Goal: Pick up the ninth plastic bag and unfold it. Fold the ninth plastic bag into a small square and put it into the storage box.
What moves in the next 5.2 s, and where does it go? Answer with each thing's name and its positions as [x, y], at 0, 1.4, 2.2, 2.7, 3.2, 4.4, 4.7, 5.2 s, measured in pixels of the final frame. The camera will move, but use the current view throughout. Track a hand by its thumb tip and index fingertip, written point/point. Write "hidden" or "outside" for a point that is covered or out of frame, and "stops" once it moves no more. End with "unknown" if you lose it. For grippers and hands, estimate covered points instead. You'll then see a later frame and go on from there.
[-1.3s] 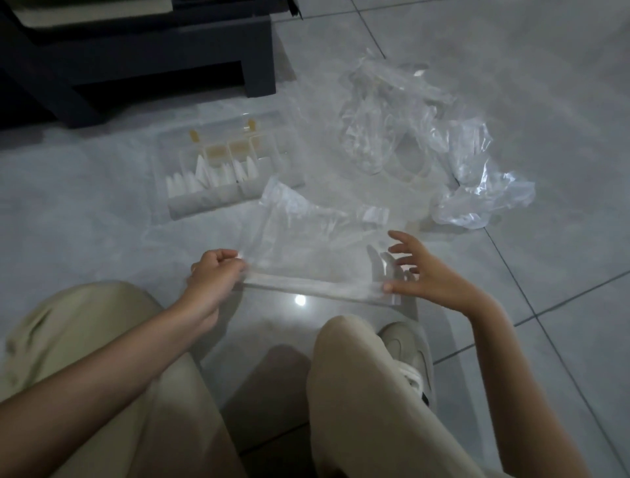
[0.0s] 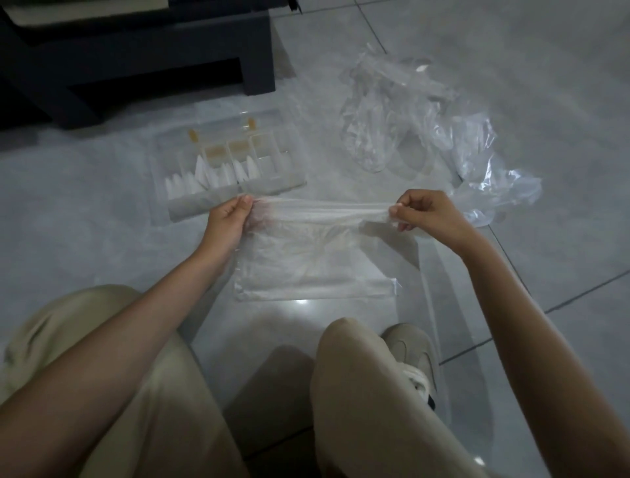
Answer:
translucent white plastic bag: [317, 246] [310, 242] [306, 242] [304, 243] [302, 241] [296, 254] [296, 246] [294, 245]
left hand: [247, 196]/[260, 209] [258, 220]/[240, 200] [285, 242]/[257, 202] [273, 248]/[249, 204] [291, 302]/[291, 251] [258, 256]/[259, 247] [252, 243]/[249, 234] [251, 227]/[251, 219]
right hand: [391, 210]/[396, 217] [363, 187]/[369, 163] [355, 208]/[368, 181] [366, 216]/[379, 190] [391, 239]/[396, 209] [337, 268]/[325, 253] [340, 232]/[342, 233] [335, 222]/[349, 225]

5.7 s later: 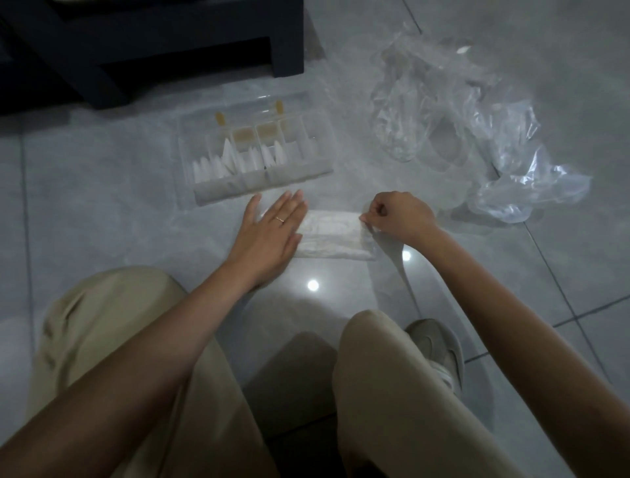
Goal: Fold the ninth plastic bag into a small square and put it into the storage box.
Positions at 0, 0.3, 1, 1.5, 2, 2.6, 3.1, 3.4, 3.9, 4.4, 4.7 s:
translucent white plastic bag: [325, 235] [327, 234] [307, 229] [321, 234] [323, 226] [322, 226] [316, 223] [315, 221] [322, 222] [302, 221] [345, 223]
left hand: [298, 230]/[300, 203] [296, 239]/[294, 201] [303, 244]/[295, 200] [304, 254]/[283, 195] [289, 250]/[293, 248] [281, 243]/[291, 221] [275, 214]/[272, 205] [271, 204]/[269, 200] [306, 242]/[305, 201] [302, 249]/[284, 199] [297, 251]/[285, 200]
right hand: [362, 212]/[375, 215] [372, 212]/[383, 215] [305, 246]/[314, 210] [355, 237]/[397, 192] [341, 267]/[333, 238] [346, 234]/[337, 229] [345, 211]/[350, 217] [349, 209]/[355, 211] [351, 209]/[357, 211] [312, 222]/[316, 193] [272, 247]/[292, 205]

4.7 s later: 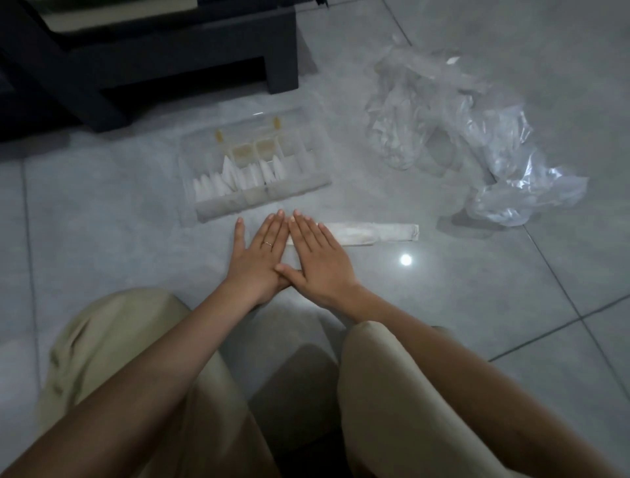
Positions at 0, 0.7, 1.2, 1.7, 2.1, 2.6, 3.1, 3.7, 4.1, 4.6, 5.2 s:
translucent white plastic bag: [346, 234] [317, 235] [327, 247] [330, 254] [331, 253] [330, 251] [329, 246] [331, 250] [334, 255] [330, 250] [313, 233]
left hand: [300, 264]/[286, 213] [299, 266]/[258, 214] [331, 279]/[316, 224] [332, 284]/[322, 231] [331, 284]/[321, 231] [338, 277]/[326, 231] [338, 254]/[325, 253] [330, 247]/[326, 249] [328, 246]/[326, 248] [326, 250]/[327, 232] [333, 297]/[326, 248]
right hand: [275, 261]/[293, 218] [363, 232]/[371, 210] [354, 261]/[356, 254] [365, 264]/[337, 254] [376, 279]/[351, 276] [365, 272]/[355, 280] [344, 255]/[356, 281] [346, 250]/[354, 283] [374, 286]/[353, 270] [369, 301]/[361, 286] [367, 294]/[357, 279]

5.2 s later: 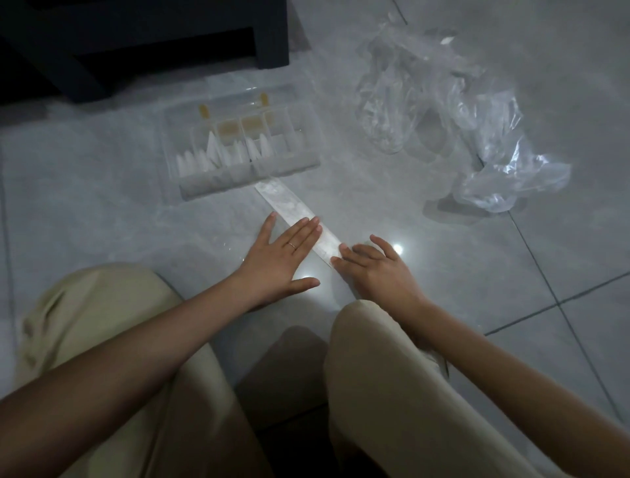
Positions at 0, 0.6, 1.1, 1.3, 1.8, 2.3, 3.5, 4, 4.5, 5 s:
translucent white plastic bag: [299, 214] [298, 214] [336, 239] [333, 237] [327, 235] [326, 233] [333, 229] [331, 234] stops
left hand: [318, 278]/[312, 230] [318, 275]/[319, 220] [336, 260]/[327, 267] [333, 249]/[315, 267] [322, 238]/[306, 251] [328, 235]/[312, 246] [335, 240]/[325, 233] [339, 260]/[328, 256] [331, 246]/[317, 245] [331, 252]/[316, 251]
right hand: [352, 276]/[342, 261] [348, 237]/[349, 245] [351, 245]/[350, 246] [342, 230]/[340, 237] [334, 224]/[337, 229] [339, 218]/[342, 222] [341, 217]/[363, 219] stops

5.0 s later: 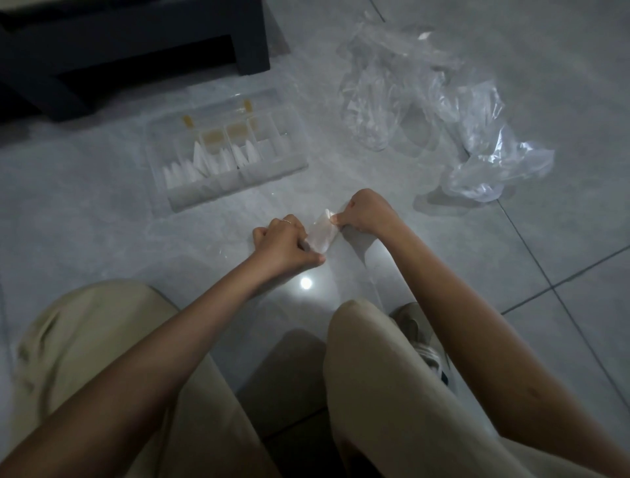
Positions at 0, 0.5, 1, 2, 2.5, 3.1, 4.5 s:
translucent white plastic bag: [321, 234] [319, 235] [323, 228] [325, 225] [312, 220] [321, 221] [300, 202]
left hand: [325, 253]/[309, 254] [309, 241]/[299, 234] [327, 244]/[308, 219] [328, 218]/[321, 213] [310, 214]/[307, 205] [307, 214]/[315, 211] [292, 186]/[299, 198]
right hand: [330, 220]/[353, 220] [333, 217]/[354, 221] [335, 215]/[348, 219] [330, 213]/[344, 208] [322, 211]/[323, 203] [333, 219]/[321, 211] [308, 191]/[305, 207]

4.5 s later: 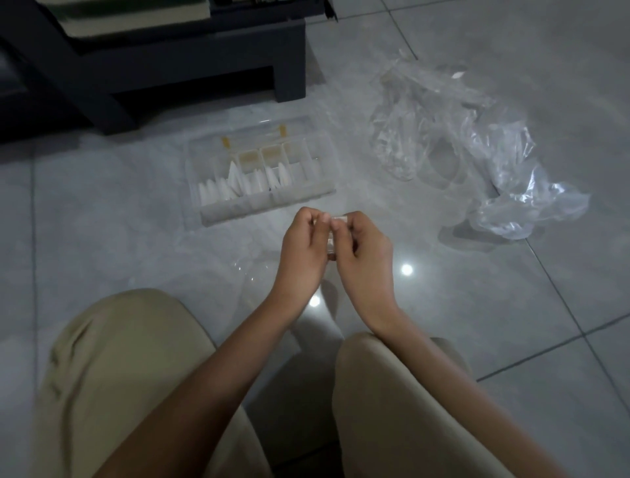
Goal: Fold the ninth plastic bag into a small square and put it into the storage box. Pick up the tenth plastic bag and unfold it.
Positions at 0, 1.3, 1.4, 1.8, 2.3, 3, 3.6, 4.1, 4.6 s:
translucent white plastic bag: [335, 231] [295, 158] [298, 163] [295, 175] [300, 175] [300, 175] [300, 175] hidden hidden
crumpled clear plastic bag: [399, 138] [399, 138] [399, 138] [399, 138] [406, 138] [372, 249] [366, 245] [354, 200] [356, 209]
left hand: [324, 212]/[329, 224] [266, 182]/[275, 190] [268, 183]/[277, 191] [273, 186]/[281, 194] [291, 193]/[296, 205] [381, 271]/[363, 187] [321, 198]/[315, 219] [324, 223]/[290, 199] [308, 201]/[284, 201]
right hand: [339, 219]/[336, 234] [304, 148]/[309, 157] [312, 155]/[315, 165] [306, 169]/[307, 185] [386, 194]/[396, 171] [401, 216]/[401, 192] [414, 206]/[397, 210] [363, 235]/[393, 199] [424, 221]/[416, 201]

